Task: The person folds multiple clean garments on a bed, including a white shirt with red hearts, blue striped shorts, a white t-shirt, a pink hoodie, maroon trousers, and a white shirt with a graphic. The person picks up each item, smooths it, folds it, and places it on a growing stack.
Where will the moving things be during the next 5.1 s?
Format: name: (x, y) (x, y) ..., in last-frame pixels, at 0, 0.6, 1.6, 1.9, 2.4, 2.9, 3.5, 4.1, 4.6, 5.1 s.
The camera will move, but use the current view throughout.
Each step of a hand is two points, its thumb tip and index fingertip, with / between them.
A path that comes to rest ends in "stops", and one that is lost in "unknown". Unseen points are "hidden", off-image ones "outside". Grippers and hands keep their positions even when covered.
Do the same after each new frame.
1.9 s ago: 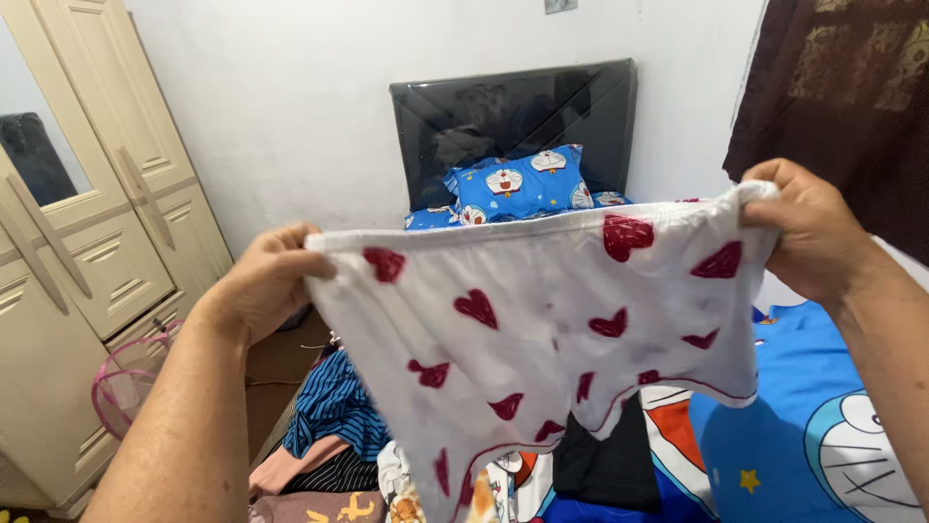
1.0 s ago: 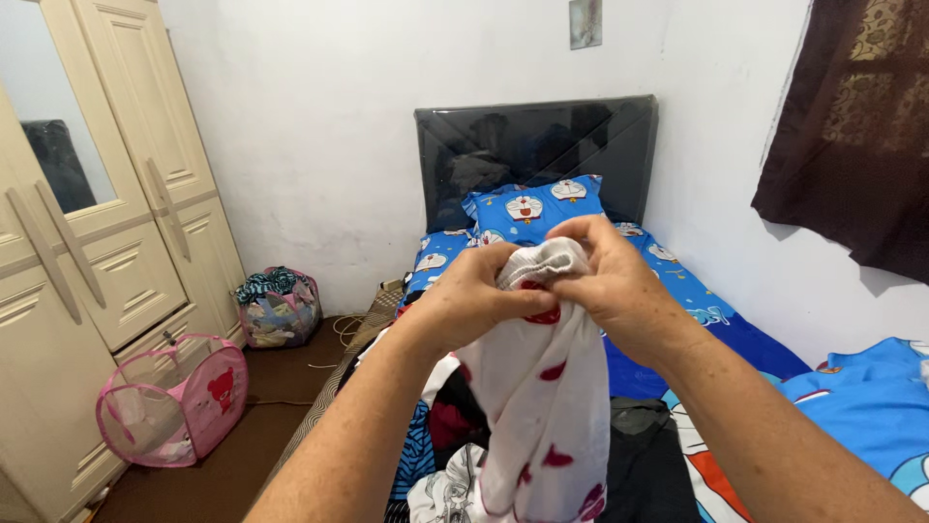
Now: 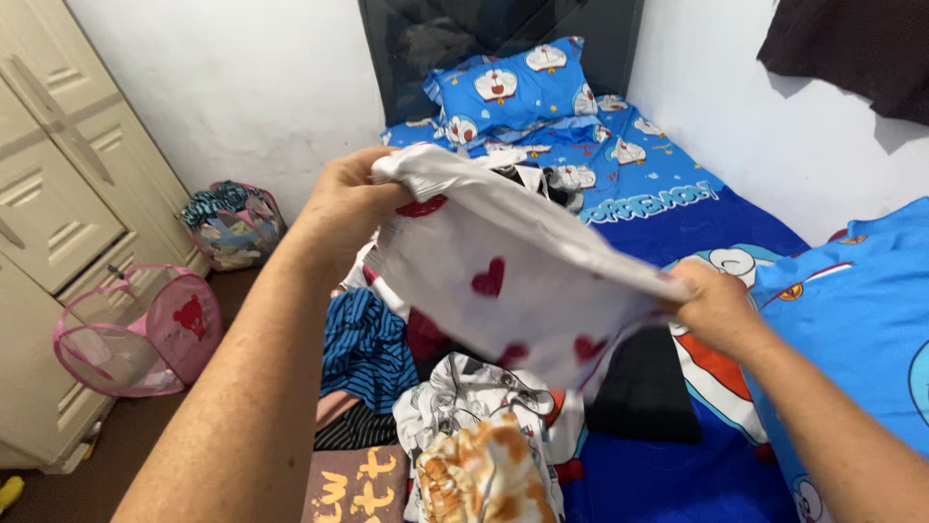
white shorts with red hearts: (508, 276) (527, 472) (566, 511) (547, 519) (487, 510) outside (581, 394) (587, 371) (544, 446) (508, 320)
orange and white tie-dye shorts: (479, 472) (479, 472) (479, 472) (479, 472) (479, 472) (479, 472) (481, 497) (492, 495) (491, 518) (469, 460)
left hand: (414, 193)/(431, 167) (427, 489)/(423, 491) (488, 482)/(465, 468) (527, 511)/(509, 462) (421, 453)/(426, 465) (416, 490)/(418, 493) (478, 463)/(411, 471) (471, 487)/(454, 454) (472, 467)/(462, 442) (449, 439)/(416, 416)
right hand: (669, 306)/(663, 288) (682, 522)/(668, 516) (671, 484)/(682, 465) (642, 473)/(647, 452) outside/(438, 502) (508, 493)/(504, 500) (576, 364)/(569, 360) (589, 348)/(587, 338) (526, 431)/(523, 431) (525, 366)/(508, 344)

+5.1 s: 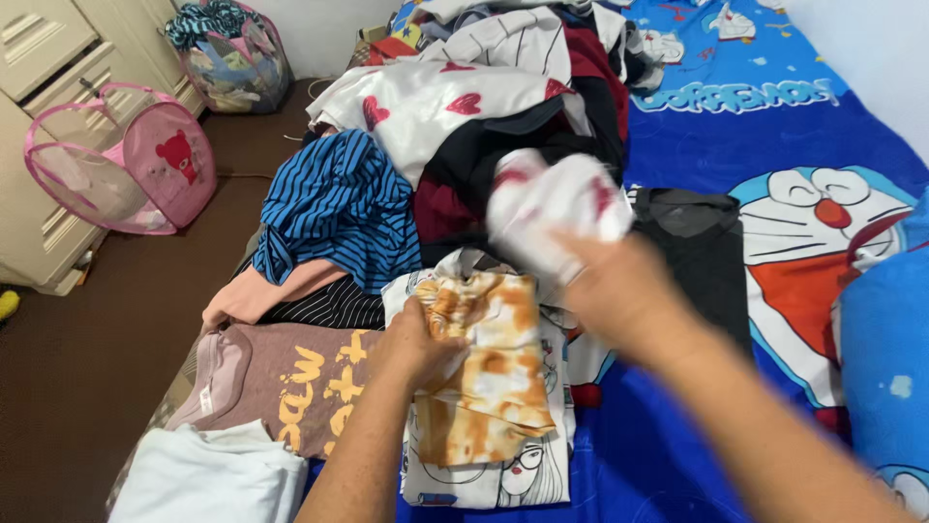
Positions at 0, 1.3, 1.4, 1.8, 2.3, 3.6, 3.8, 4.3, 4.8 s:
white shirt with red hearts: (436, 105) (436, 105) (436, 105) (435, 99) outside hidden outside outside (643, 298)
left hand: (457, 342)/(421, 309) (463, 228)/(450, 207) (465, 204)/(452, 173) (451, 159)/(440, 146) outside (768, 12)/(725, 15) (463, 179)/(465, 164) outside (325, 108)/(345, 113)
right hand: (572, 273)/(555, 242) (500, 200)/(502, 195) (517, 153)/(507, 131) (542, 83)/(534, 76) outside unknown

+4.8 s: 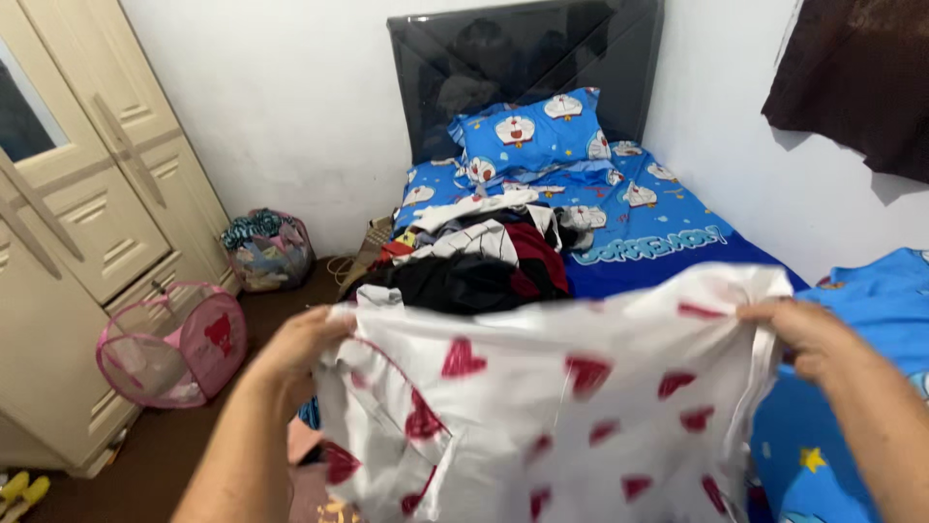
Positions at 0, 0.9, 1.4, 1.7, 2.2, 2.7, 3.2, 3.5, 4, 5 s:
white shirt with red hearts: (552, 407) (505, 479) outside (503, 502) (516, 485) outside outside outside outside (412, 496)
left hand: (350, 316)/(361, 315) (335, 511)/(343, 504) outside (398, 401)/(374, 405) (373, 394)/(376, 383) outside (408, 451)/(409, 456) (374, 440)/(412, 467) (345, 504)/(325, 501) (354, 456)/(380, 447)
right hand: (740, 305)/(735, 301) (719, 465)/(730, 459) outside/(709, 501) (608, 461)/(582, 424) (669, 428)/(661, 419) outside (622, 498)/(625, 481) (451, 497)/(455, 453) (403, 510)/(403, 489) outside

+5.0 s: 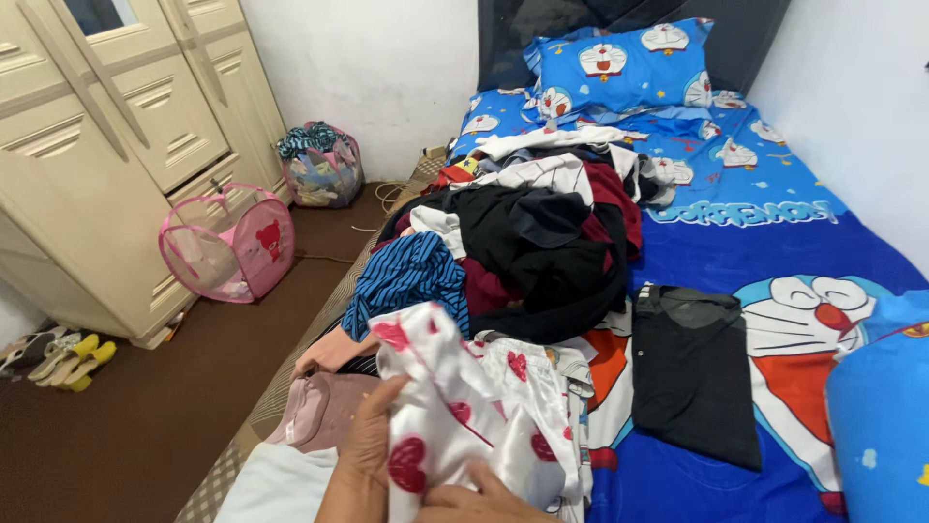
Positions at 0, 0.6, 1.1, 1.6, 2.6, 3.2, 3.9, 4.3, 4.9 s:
white shirt with red hearts: (457, 421) (552, 398) (537, 417) (535, 400) stops
blue and black striped garment: (409, 279) (409, 279) (409, 279) (408, 284) (746, 302) (740, 288) (601, 276) (616, 253) (572, 457)
left hand: (408, 371)/(433, 367) (510, 349)/(537, 346) (446, 327)/(419, 317) (419, 244)/(410, 249) (798, 89)/(742, 46) outside (350, 51)/(374, 70) (382, 79)/(417, 93) (443, 410)/(428, 431)
right hand: outside (535, 379)/(538, 333) (470, 437)/(474, 387) (486, 402)/(481, 386) outside (890, 286)/(848, 257) outside/(913, 167) outside outside

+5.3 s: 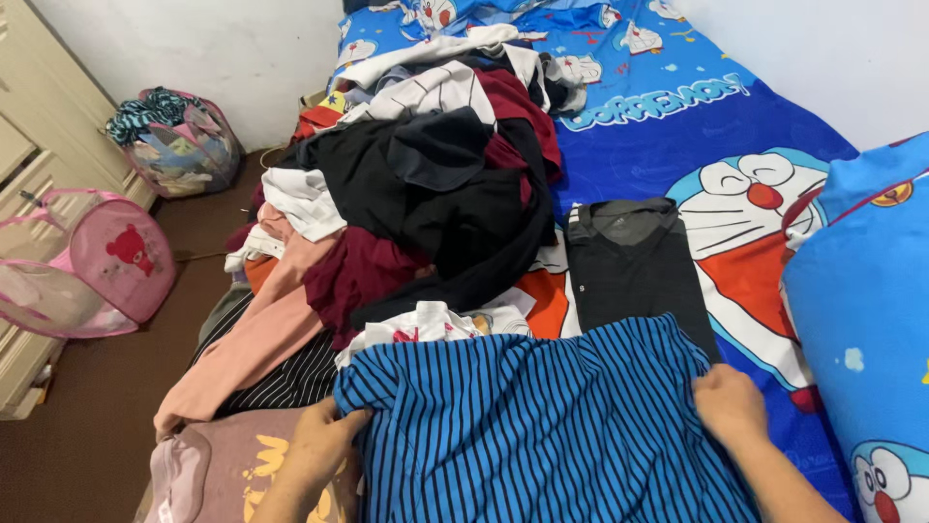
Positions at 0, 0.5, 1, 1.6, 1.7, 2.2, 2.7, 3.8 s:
blue and black striped garment: (537, 429) (534, 420) (557, 231) (571, 233) (569, 207) (525, 383) (547, 435) (552, 470)
left hand: (370, 408)/(371, 405) (296, 376)/(322, 366) (54, 138)/(62, 69) (154, 108)/(181, 66) (128, 73)/(148, 21) (269, 423)/(294, 405) (306, 514)/(312, 512) (409, 404)/(386, 393)
right hand: (695, 375)/(706, 382) (733, 344)/(736, 352) outside (921, 72)/(888, 92) outside/(913, 72) (766, 374)/(756, 348) (781, 487)/(755, 461) (753, 420)/(726, 408)

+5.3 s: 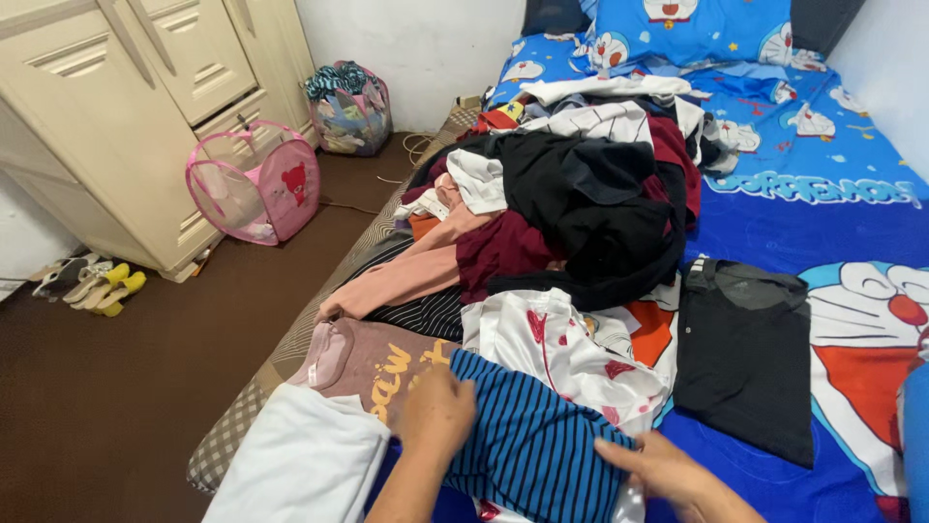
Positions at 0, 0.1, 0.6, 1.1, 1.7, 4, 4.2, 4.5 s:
blue and black striped garment: (534, 443) (539, 438) (451, 375) (390, 334) (374, 331) stops
off-white garment with black-outlined patch: (476, 179) (476, 179) (476, 179) (476, 179) (476, 179) outside outside outside
left hand: (469, 385)/(452, 391) (501, 392)/(489, 417) (376, 323)/(430, 326) (322, 334)/(339, 322) (392, 280)/(392, 279) (677, 106)/(586, 93) (651, 96)/(628, 117) outside
right hand: (600, 441)/(615, 455) (594, 456)/(594, 458) (484, 431)/(455, 425) (477, 373)/(454, 373) (505, 242)/(508, 188) unknown

